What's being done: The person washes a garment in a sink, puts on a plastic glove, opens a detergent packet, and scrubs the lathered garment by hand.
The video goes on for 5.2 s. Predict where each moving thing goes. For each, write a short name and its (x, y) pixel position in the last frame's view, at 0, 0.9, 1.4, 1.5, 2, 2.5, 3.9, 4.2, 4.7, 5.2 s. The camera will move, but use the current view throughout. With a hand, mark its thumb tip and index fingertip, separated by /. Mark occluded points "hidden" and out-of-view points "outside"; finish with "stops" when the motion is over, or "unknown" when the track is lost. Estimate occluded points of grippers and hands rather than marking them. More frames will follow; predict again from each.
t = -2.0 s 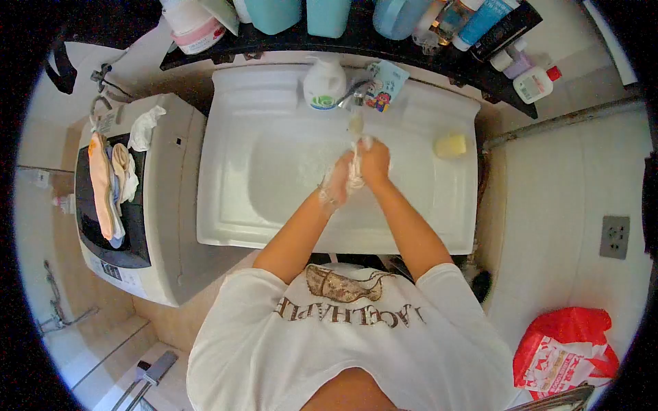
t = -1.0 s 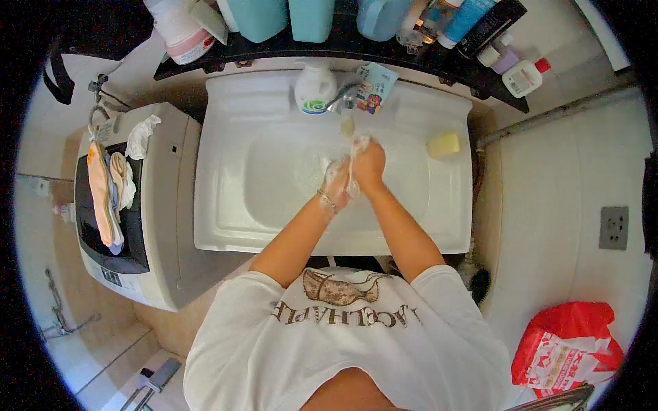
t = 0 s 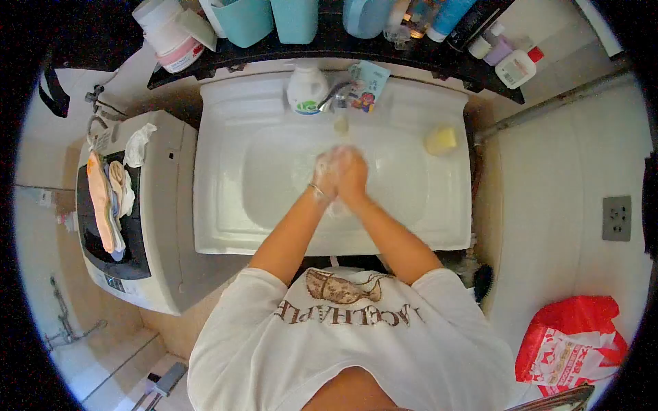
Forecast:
small white garment: (335, 167) (340, 176) (338, 177) (346, 181) (329, 166) (328, 174) (339, 169) stops
left hand: (358, 163)/(355, 158) (327, 149)/(335, 151) (352, 173)/(350, 170) (343, 160)/(351, 161) (339, 161)/(349, 163) (337, 169)/(342, 158) (337, 177)/(344, 176) (331, 176)/(336, 175) (315, 155)/(326, 151) (340, 157)/(351, 154)
right hand: (343, 151)/(343, 150) (342, 159)/(349, 146) (326, 174)/(330, 173) (336, 156)/(342, 160) (331, 157)/(337, 160) (317, 188)/(315, 171) (337, 170)/(340, 151) (347, 173)/(350, 154) (354, 163)/(356, 157) (337, 158)/(344, 157)

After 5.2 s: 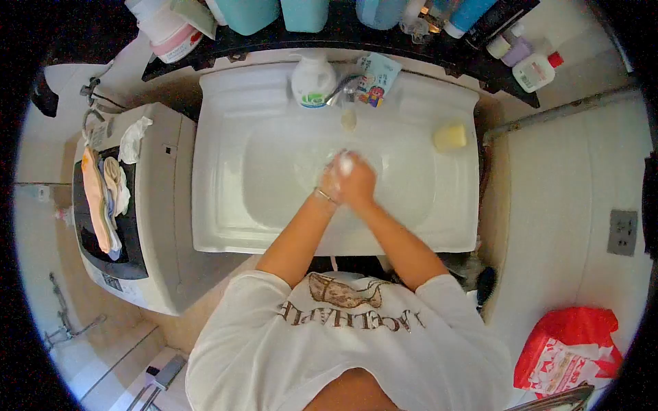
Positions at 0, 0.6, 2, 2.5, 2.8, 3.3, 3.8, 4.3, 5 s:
small white garment: (344, 166) (350, 170) (350, 180) (332, 187) (327, 179) (356, 182) (347, 177) (355, 178) (348, 174)
left hand: (347, 154)/(358, 151) (336, 151)/(350, 154) (333, 151)/(345, 152) (347, 168)/(353, 160) (343, 157)/(358, 155) (347, 166)/(362, 162) (344, 158)/(355, 152) (350, 167)/(358, 164) (359, 187)/(364, 174)
right hand: (344, 155)/(351, 154) (354, 149)/(359, 153) (359, 164)/(358, 154) (329, 180)/(339, 163) (340, 160)/(350, 153) (353, 159)/(358, 157) (353, 149)/(362, 148) (347, 165)/(351, 162) (337, 178)/(339, 157)

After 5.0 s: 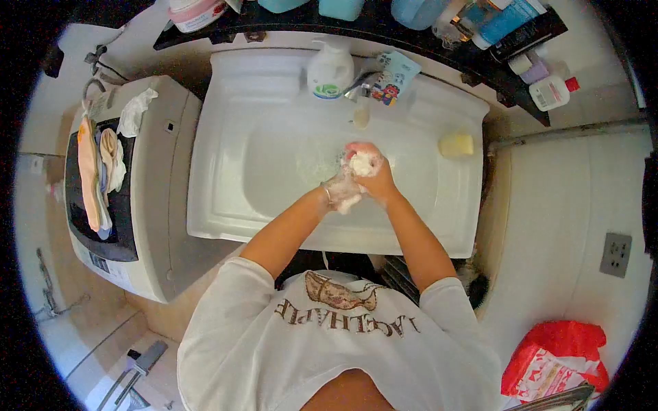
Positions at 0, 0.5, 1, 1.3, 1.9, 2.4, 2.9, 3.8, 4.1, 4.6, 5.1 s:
small white garment: (359, 170) (361, 181) (355, 179) (354, 188) (349, 170) (339, 172) (340, 160) stops
left hand: (369, 184)/(373, 171) (366, 198)/(363, 183) (353, 179)/(347, 177) (344, 184)/(342, 179) (313, 154)/(308, 157) (336, 182)/(339, 160) (332, 162)/(322, 149) (336, 156)/(329, 146) (339, 166)/(336, 150) (341, 161)/(344, 144) (333, 170)/(336, 154)
right hand: (347, 172)/(352, 150) (359, 156)/(361, 160) (367, 169)/(358, 166) (351, 190)/(353, 174) (383, 169)/(388, 170) (342, 180)/(346, 158) (351, 171)/(352, 152) (362, 155)/(368, 145) (345, 167)/(351, 147) (349, 167)/(353, 146) (354, 172)/(356, 151)

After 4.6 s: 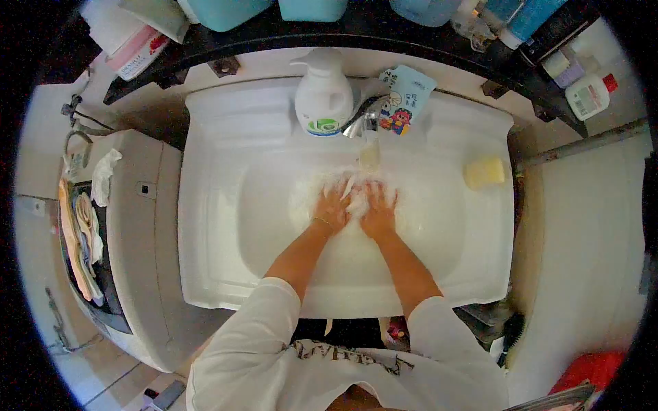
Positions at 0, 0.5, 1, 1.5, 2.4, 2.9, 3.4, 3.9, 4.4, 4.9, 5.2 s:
small white garment: (356, 200) (353, 204) (326, 212) (355, 216) (351, 203) (332, 214) (355, 201) (354, 207) (352, 209) (339, 212) (334, 218)
left hand: (350, 208)/(352, 187) (343, 218)/(344, 199) (330, 194)/(340, 189) (349, 198)/(349, 201) (336, 209)/(320, 191) (341, 194)/(349, 193) (340, 193)/(325, 184) (347, 222)/(339, 208) (338, 215)/(328, 197) (333, 197)/(349, 197) (354, 198)/(363, 200)
right hand: (361, 212)/(362, 187) (367, 218)/(367, 193) (324, 213)/(324, 207) (364, 197)/(372, 193) (366, 213)/(361, 194) (319, 217)/(327, 214) (373, 195)/(381, 191) (365, 210)/(368, 192) (360, 219)/(361, 199) (316, 227)/(326, 210) (335, 208)/(344, 204)

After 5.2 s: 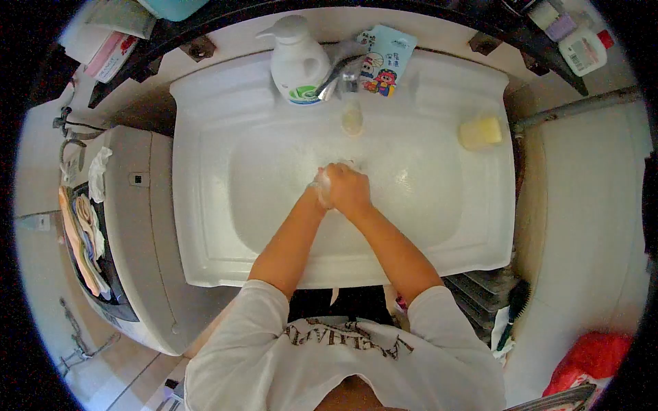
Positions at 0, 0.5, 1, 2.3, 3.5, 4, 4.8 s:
small white garment: (325, 185) (347, 172) (346, 171) (347, 173) (326, 189) (351, 168) (343, 176)
left hand: (345, 164)/(354, 165) (341, 176)/(338, 153) (336, 181)/(335, 168) (340, 176)/(328, 155) (342, 167)/(350, 166) (335, 175)/(327, 156) (334, 188)/(325, 173)
right hand: (323, 175)/(333, 170) (350, 180)/(357, 157) (354, 183)/(355, 160) (352, 173)/(363, 152) (320, 181)/(327, 174) (353, 179)/(357, 157) (357, 193)/(359, 171)

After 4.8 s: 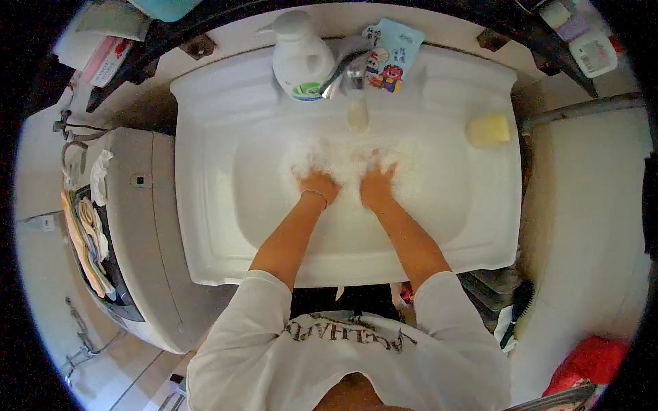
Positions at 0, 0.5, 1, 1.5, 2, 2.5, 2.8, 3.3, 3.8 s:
small white garment: (347, 173) (346, 174) (325, 176) (348, 178) (344, 168) (324, 186) (353, 174) (350, 169) (345, 174)
left hand: (339, 185)/(329, 169) (335, 179)/(315, 158) (328, 158)/(334, 152) (342, 179)/(344, 169) (344, 174)/(324, 158) (332, 158)/(339, 161) (340, 167)/(336, 172) (343, 182)/(336, 163) (318, 176)/(319, 164)
right hand: (362, 190)/(364, 167) (366, 185)/(356, 163) (306, 192)/(317, 173) (362, 151)/(370, 153) (354, 172)/(354, 154) (314, 182)/(327, 173) (369, 154)/(377, 151) (355, 181)/(357, 158) (378, 173)/(372, 164)

